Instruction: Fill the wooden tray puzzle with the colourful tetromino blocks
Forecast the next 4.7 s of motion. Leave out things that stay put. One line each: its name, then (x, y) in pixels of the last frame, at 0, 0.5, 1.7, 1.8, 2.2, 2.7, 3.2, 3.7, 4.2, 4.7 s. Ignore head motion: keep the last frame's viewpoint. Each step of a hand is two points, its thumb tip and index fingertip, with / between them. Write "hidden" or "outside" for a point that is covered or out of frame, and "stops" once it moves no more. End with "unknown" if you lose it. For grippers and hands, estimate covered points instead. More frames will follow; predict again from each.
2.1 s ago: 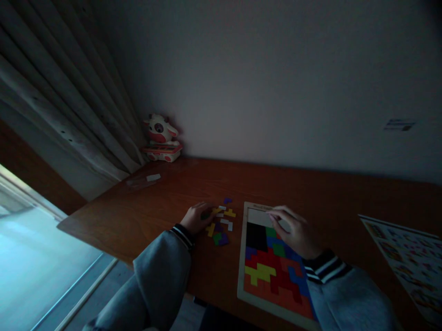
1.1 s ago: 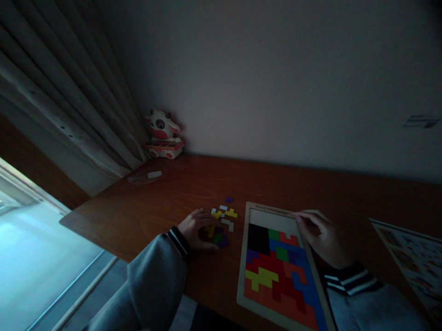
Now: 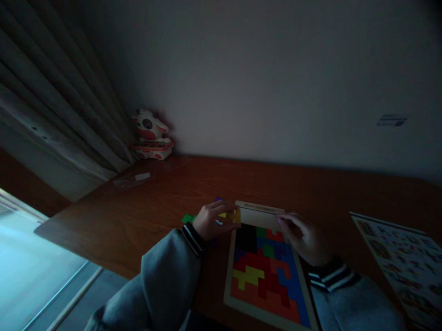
yellow puzzle block: (236, 217) (261, 227) (277, 216) stops
green puzzle block: (189, 219) (189, 219) (194, 226) (194, 225) (197, 225) (244, 221) (250, 221) stops
left hand: (238, 227)/(237, 209) (256, 240)/(260, 223) (190, 228)/(195, 223) (190, 228)/(195, 221) (193, 229)/(197, 220) (242, 225)/(242, 220) (249, 229)/(249, 223) (248, 232)/(248, 224) (248, 235)/(251, 225) (248, 235)/(252, 226)
right hand: (280, 224)/(275, 220) (265, 231)/(265, 235) (280, 220)/(279, 223) stops

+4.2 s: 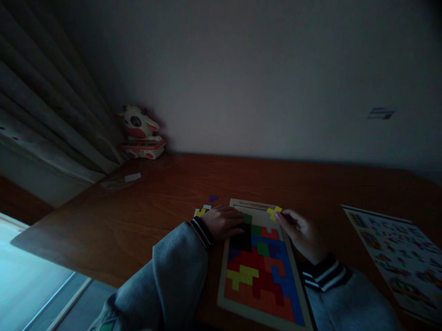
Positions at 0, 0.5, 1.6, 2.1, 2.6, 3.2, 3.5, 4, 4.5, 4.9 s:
yellow T-shaped puzzle block: (215, 212) (215, 212) (215, 212) (215, 212) (215, 212) (222, 213) (230, 218) (231, 220) (225, 214) (220, 213)
left hand: (243, 233)/(246, 223) (243, 234)/(247, 224) (206, 204)/(211, 199) (202, 205)/(213, 198) (210, 210)/(216, 202) (220, 216)/(223, 206) (227, 222)/(230, 214) (227, 222)/(231, 215) (223, 216)/(225, 212) (202, 211)/(206, 205)
right hand: (277, 216)/(276, 218) (277, 216)/(276, 220) (278, 216)/(279, 218) (277, 215)/(278, 217) (277, 216)/(276, 216) (276, 216)/(276, 214) (277, 215)/(277, 208) stops

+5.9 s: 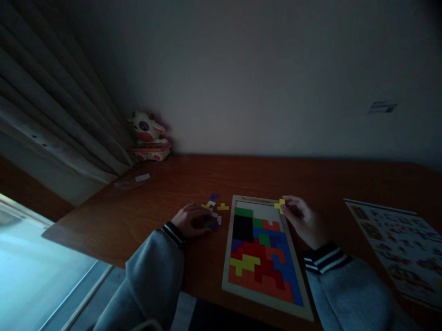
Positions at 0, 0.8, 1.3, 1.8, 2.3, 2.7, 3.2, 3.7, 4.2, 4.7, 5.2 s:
yellow puzzle block: (280, 205) (289, 213) hidden hidden hidden (289, 212) stops
orange U-shaped puzzle block: (271, 226) (271, 226) (270, 219) (271, 220) (270, 220) (266, 221) (268, 223) (268, 223) (268, 223) (266, 217) (256, 213)
left hand: (211, 230)/(214, 215) (211, 229)/(214, 217) (216, 221)/(218, 216) (223, 205)/(223, 206) stops
right hand: (282, 205)/(283, 200) (291, 209)/(293, 209) (273, 219)/(276, 217) (270, 211)/(278, 219) (272, 222)/(265, 215) (272, 224)/(264, 204) (291, 208)/(287, 205) (289, 216)/(290, 211) (289, 214)/(291, 209) (273, 222)/(264, 209) (264, 220)/(254, 207)

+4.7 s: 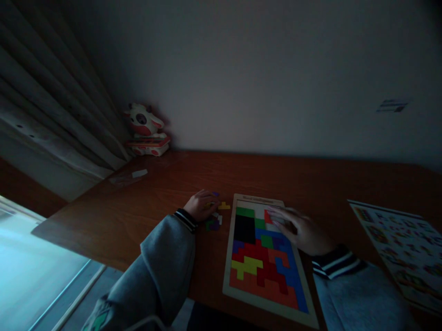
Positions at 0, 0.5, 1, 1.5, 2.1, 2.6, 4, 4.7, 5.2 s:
yellow puzzle block: (296, 214) (296, 214) (296, 214) (296, 214) (296, 213) (282, 212) (263, 215) stops
yellow T-shaped puzzle block: (224, 206) (224, 206) (224, 206) (224, 206) (224, 206) (224, 206) (224, 206) (225, 208) (258, 219)
orange U-shaped puzzle block: (268, 217) (258, 213) stops
left hand: (219, 204)/(221, 204) (220, 204)/(221, 205) (220, 204)/(221, 206) (220, 205)/(221, 205) (220, 205)/(221, 206) (220, 206)/(220, 206) (218, 204)/(220, 203) (223, 209)/(224, 204) (254, 228)/(257, 221)
right hand: (276, 223)/(266, 210) (267, 220)/(256, 207) (264, 223)/(256, 209) (283, 212)/(279, 208) (295, 216)/(293, 209) (282, 218)/(282, 207) (269, 220)/(260, 211) (273, 216)/(266, 211) (263, 223)/(258, 215)

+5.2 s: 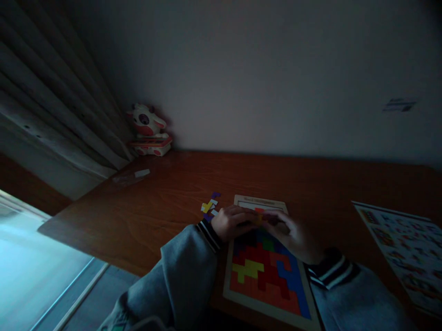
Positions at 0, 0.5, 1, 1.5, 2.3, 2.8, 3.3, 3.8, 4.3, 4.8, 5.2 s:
yellow T-shaped puzzle block: (260, 220) (273, 223) (272, 225) (273, 226) (281, 217) stops
dark purple puzzle block: hidden hidden hidden (209, 216) (209, 216) (209, 216) (210, 217) (225, 213) (274, 232) stops
left hand: (256, 228)/(259, 222) (251, 223)/(255, 220) (251, 224)/(254, 222) (206, 205)/(210, 202) (206, 209)/(208, 202) (207, 209)/(209, 202) (206, 220)/(212, 215) (222, 214)/(228, 209) (265, 231)/(274, 235) (270, 245)/(273, 235) (270, 245)/(275, 236)
right hand: (265, 224)/(260, 215) (278, 222)/(277, 220) (277, 222)/(275, 220) (278, 224)/(275, 221) (286, 215)/(283, 213) (286, 214)/(283, 211) (286, 215)/(282, 212) (287, 212)/(284, 210) (285, 213)/(282, 211) stops

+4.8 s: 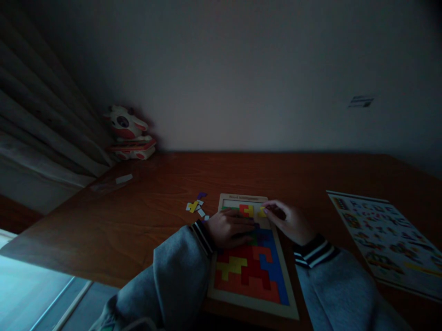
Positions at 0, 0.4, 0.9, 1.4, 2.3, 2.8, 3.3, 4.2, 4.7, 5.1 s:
yellow puzzle block: (193, 207) (193, 207) (193, 207) (193, 207) (193, 207) (193, 207) (193, 207) (193, 207) (195, 209) (212, 207)
left hand: (252, 241)/(256, 230) (253, 240)/(258, 231) (251, 235)/(255, 218) (251, 235)/(257, 223) (251, 237)/(256, 223) (251, 237)/(256, 223) (251, 237)/(256, 224) (195, 211)/(199, 207) (195, 214)/(198, 203) (217, 216)/(214, 201)

